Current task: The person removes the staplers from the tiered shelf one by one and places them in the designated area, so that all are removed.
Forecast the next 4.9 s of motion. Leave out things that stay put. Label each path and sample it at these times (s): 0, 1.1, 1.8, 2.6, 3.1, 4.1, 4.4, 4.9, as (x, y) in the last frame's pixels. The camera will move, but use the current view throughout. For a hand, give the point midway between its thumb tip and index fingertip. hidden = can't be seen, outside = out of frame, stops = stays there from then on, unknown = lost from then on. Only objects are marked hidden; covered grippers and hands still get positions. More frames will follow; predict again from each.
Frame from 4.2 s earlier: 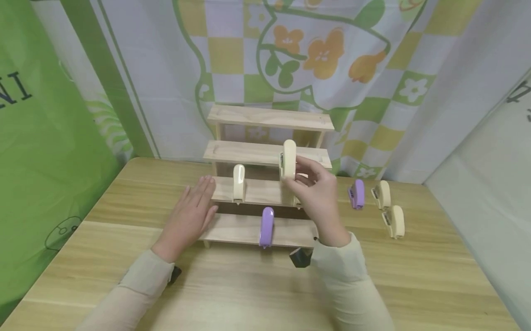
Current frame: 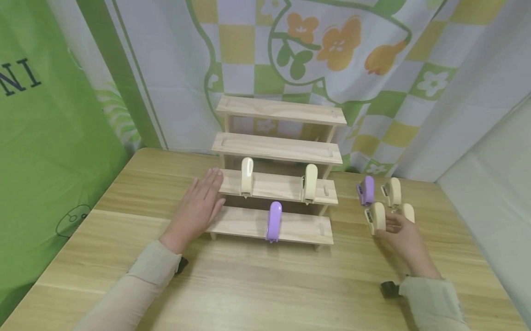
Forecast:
cream stapler: (309, 183) (309, 183) (309, 183) (310, 182) (309, 182) (317, 181) (326, 179) (348, 171)
right hand: (382, 221) (360, 195) (327, 191) (314, 187) (314, 188) (323, 185) (330, 182) (350, 176)

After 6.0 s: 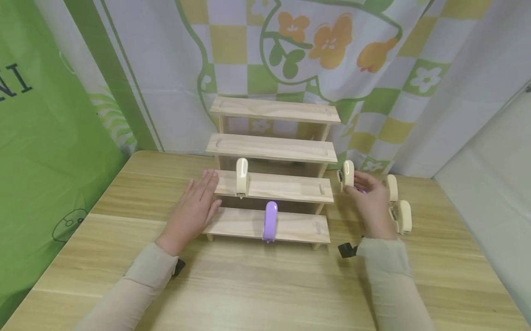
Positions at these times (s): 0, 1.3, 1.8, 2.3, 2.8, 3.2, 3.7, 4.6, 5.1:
cream stapler: (347, 176) (340, 186) stops
right hand: (351, 178) (344, 189) (348, 185) (348, 174) (316, 181) (280, 188) (255, 182) (246, 179) (246, 179)

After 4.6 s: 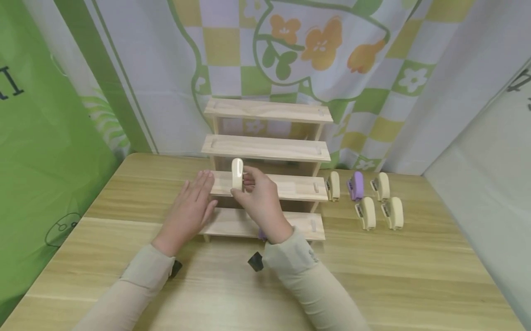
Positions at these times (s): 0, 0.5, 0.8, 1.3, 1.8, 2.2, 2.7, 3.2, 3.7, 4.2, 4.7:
cream stapler: (237, 176) (236, 175) (238, 176) (253, 177) (275, 182) (299, 181) (332, 184) (342, 194) (340, 207) (339, 213) (340, 214)
right hand: (242, 179) (242, 179) (243, 180) (258, 181) (281, 187) (305, 187) (335, 188) (347, 197) (344, 208) (344, 213) (346, 216)

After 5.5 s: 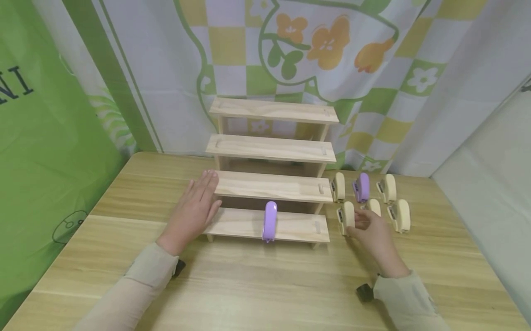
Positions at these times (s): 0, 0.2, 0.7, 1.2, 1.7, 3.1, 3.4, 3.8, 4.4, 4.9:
purple stapler: (270, 222) (270, 222) (270, 222) (270, 222) (270, 222) (269, 219) (269, 220) (275, 224) (302, 223) (327, 223)
right hand: (354, 218) (356, 212) (337, 210) (306, 217) (284, 225) (274, 221) (275, 222) (282, 225) (309, 224) (335, 224)

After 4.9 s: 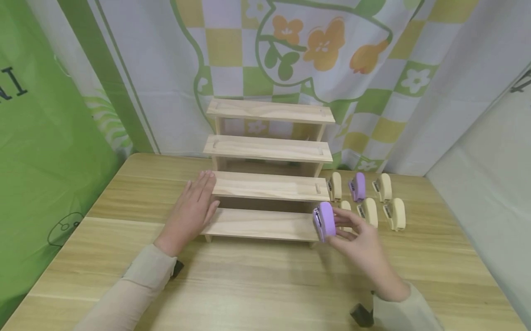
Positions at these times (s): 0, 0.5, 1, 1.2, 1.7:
purple stapler: (324, 222) (348, 222) (362, 226) (367, 231) (374, 242)
right hand: (332, 223) (355, 223) (369, 228) (372, 231) (380, 240)

